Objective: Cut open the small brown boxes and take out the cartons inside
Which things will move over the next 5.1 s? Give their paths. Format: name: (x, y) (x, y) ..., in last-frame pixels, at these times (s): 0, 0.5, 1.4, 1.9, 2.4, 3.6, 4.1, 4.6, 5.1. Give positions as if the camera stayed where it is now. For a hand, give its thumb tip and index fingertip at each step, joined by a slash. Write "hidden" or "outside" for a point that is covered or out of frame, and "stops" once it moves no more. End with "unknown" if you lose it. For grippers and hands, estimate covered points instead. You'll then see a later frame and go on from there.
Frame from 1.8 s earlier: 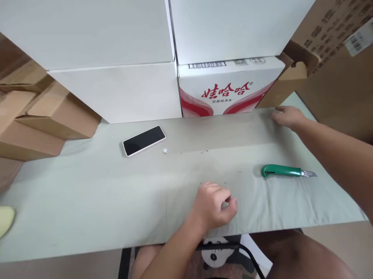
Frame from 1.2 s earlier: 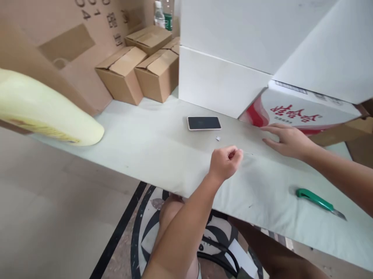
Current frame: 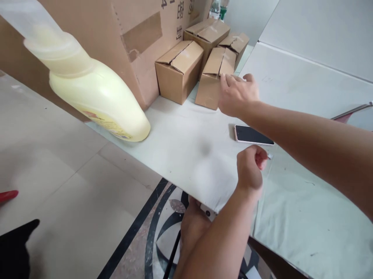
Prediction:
small brown cardboard box: (214, 76) (215, 75) (219, 112) (300, 195) (346, 220) (372, 243) outside outside outside
left hand: (256, 150)/(265, 160) (258, 149)/(267, 160) (213, 149)/(224, 160) (279, 173)/(268, 151) (361, 224)/(325, 180) outside outside outside outside
right hand: (219, 95)/(217, 81) (217, 96)/(217, 82) (235, 150)/(233, 124) (360, 257)/(366, 224) unknown

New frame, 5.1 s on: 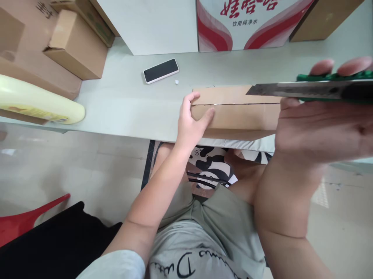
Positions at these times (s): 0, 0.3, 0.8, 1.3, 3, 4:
small brown cardboard box: (236, 111) (230, 111) (228, 110) (229, 109) (241, 111) (239, 111)
green utility knife: (325, 106) (296, 116) (278, 120) (283, 115) (340, 110) (305, 110)
left hand: (213, 108)/(199, 95) (203, 120)/(190, 101) (200, 121)/(190, 103) (200, 121)/(190, 101) (206, 122)/(203, 104) (210, 118)/(216, 104)

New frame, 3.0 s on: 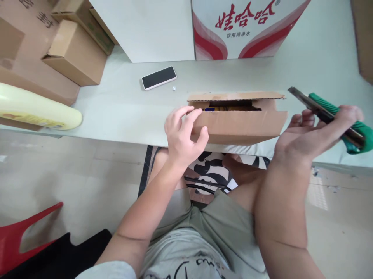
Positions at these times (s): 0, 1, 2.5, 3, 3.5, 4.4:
small brown cardboard box: (238, 119) (236, 119) (232, 108) (230, 113) (218, 111) (205, 112)
green utility knife: (332, 118) (302, 117) (281, 92) (281, 92) (281, 92) hidden
left hand: (204, 129)/(201, 112) (208, 125)/(214, 112) (218, 101)/(209, 100) (180, 95)/(180, 109) (166, 104)/(187, 118) (177, 117)/(176, 122)
right hand: (355, 113)/(335, 112) (275, 110)/(285, 108) unknown

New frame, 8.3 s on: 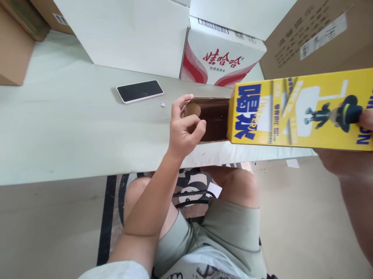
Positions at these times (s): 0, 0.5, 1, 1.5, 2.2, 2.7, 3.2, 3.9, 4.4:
yellow printed carton: hidden (322, 86) (252, 28) (255, 53) (265, 103) (264, 104) (263, 103) stops
left hand: (204, 123)/(198, 131) (212, 114)/(205, 100) outside/(231, 25) (223, 13)/(216, 27) (172, 80)/(180, 82) (165, 86)/(172, 92) (170, 86)/(174, 92) (173, 86)/(176, 93) (169, 87)/(177, 94)

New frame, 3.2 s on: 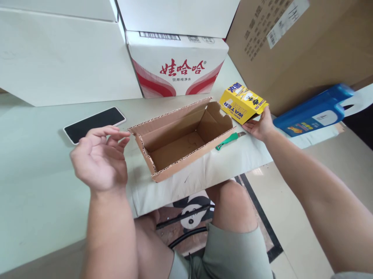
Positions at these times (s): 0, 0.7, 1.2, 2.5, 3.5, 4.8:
yellow printed carton: (243, 104) (241, 104) (240, 103) (237, 99) (233, 98) (232, 96)
right hand: (266, 103)/(251, 104) (246, 121)/(262, 102) (249, 116)/(259, 104) (246, 123)/(249, 99) (232, 117)/(231, 98) (229, 111)/(228, 100)

